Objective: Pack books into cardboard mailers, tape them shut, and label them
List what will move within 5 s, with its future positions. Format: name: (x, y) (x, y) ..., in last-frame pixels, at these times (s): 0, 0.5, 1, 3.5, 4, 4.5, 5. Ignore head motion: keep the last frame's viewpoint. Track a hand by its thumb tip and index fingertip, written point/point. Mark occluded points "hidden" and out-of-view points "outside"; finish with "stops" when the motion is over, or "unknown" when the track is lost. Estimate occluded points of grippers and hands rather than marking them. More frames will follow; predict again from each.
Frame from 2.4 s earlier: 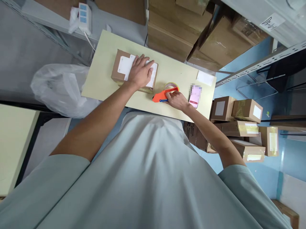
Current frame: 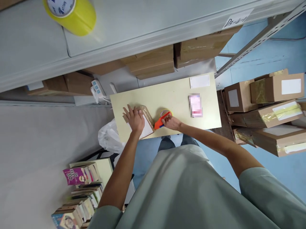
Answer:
small cardboard mailer box: (143, 122) (139, 122) (139, 121) (135, 126) (137, 131) (137, 131) (140, 123)
orange and blue tape dispenser: (163, 120) (161, 121) (165, 106) hidden outside outside outside
left hand: (140, 110)/(137, 106) (151, 117)/(151, 109) (152, 117)/(152, 109) (156, 124)/(153, 113) (129, 57)/(113, 10) (107, 90)/(102, 76) (130, 109)/(132, 113)
right hand: (167, 122)/(163, 120) (164, 124)/(162, 123) (165, 111)/(165, 105) unknown

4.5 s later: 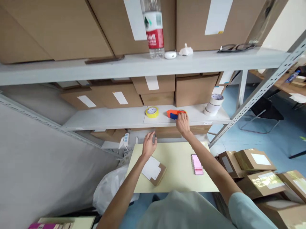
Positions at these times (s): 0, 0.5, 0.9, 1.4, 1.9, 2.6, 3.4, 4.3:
small cardboard mailer box: (153, 170) (155, 169) (168, 169) (177, 165) (176, 168) (176, 170) (170, 168) (168, 164)
left hand: (155, 139)/(155, 133) (151, 156)/(150, 160) (159, 159)/(158, 166) (167, 166)/(167, 166) (167, 168)/(167, 168) unknown
right hand: (178, 121)/(178, 117) (169, 171)/(169, 171) (181, 168)/(179, 166) (192, 162)/(189, 163) (183, 165)/(188, 165) (185, 168)/(187, 174) (179, 179)/(178, 175) (205, 150)/(206, 150)

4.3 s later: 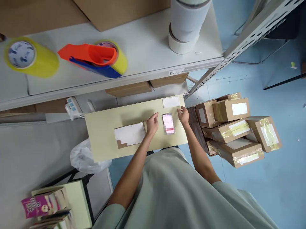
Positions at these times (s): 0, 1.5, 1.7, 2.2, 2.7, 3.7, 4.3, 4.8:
white adhesive label: (171, 102) (158, 104) (156, 104) (155, 105) (148, 105) (173, 135) (178, 135) (176, 136)
left hand: (156, 117)/(159, 113) (156, 99)/(154, 106) (149, 99)/(149, 105) unknown
right hand: (177, 108)/(179, 107) (160, 107)/(159, 107) (162, 98)/(164, 105) (162, 97)/(164, 105) (162, 97)/(164, 105) (179, 132)/(183, 135) (185, 132)/(188, 134) (178, 132)/(180, 132)

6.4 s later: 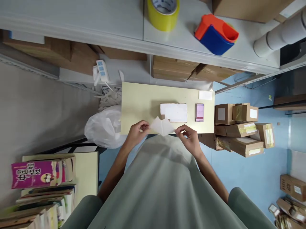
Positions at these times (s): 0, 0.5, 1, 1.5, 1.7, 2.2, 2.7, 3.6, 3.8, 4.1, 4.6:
white adhesive label: (167, 127) (158, 126) (165, 124) (180, 118) (185, 118) (182, 119) (181, 121) (172, 114) stops
label backing paper: (156, 126) (65, 100) hidden hidden hidden hidden hidden hidden hidden hidden hidden
left hand: (150, 128)/(149, 128) (73, 108)/(73, 106) (120, 104)/(114, 99) (179, 125)/(174, 126) (180, 123)/(176, 123) (183, 122)/(175, 121) (178, 123)/(172, 123) (165, 114)/(164, 116) (164, 113)/(164, 115) (164, 112)/(164, 115) (164, 113)/(161, 113)
right hand: (176, 130)/(176, 133) (162, 131)/(164, 133) (171, 129)/(172, 132) (177, 129)/(175, 131) (177, 132)/(176, 130) (198, 119)/(195, 120) (197, 121)/(195, 124) (183, 112)/(182, 116) (182, 113)/(181, 116) stops

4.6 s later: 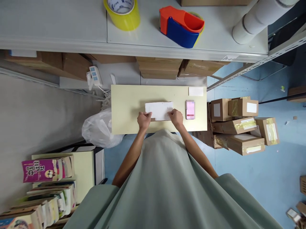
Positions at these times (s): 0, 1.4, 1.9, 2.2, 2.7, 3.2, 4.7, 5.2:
small cardboard mailer box: (159, 111) (159, 111) (159, 111) (159, 111) (158, 111) (169, 134) (220, 157) (219, 159)
white adhesive label: (160, 111) (159, 111) (159, 111) (159, 111) (158, 111) (171, 135) hidden hidden
left hand: (151, 113)/(147, 113) (159, 121)/(153, 108) (158, 119)/(151, 108) (160, 119)/(150, 108) (158, 121)/(143, 110) (169, 148)/(166, 145) (229, 164)/(224, 167) (233, 167)/(227, 170)
right hand: (169, 113)/(169, 114) (160, 118)/(161, 106) (159, 126)/(158, 112) (164, 119)/(165, 106) (169, 121)/(168, 111) (182, 140)/(180, 134) (246, 163)/(239, 160) (245, 164)/(240, 165)

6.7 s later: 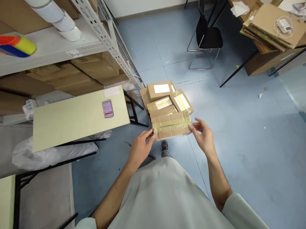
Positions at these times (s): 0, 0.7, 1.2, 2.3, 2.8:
small cardboard mailer box: (172, 125) (171, 104) (174, 106) (174, 106) hidden
left hand: (155, 135)/(155, 130) (159, 122)/(161, 121) (145, 129)/(148, 125) outside outside
right hand: (190, 126)/(192, 120) (184, 111)/(184, 110) (177, 118)/(178, 116) (11, 206)/(30, 201) outside

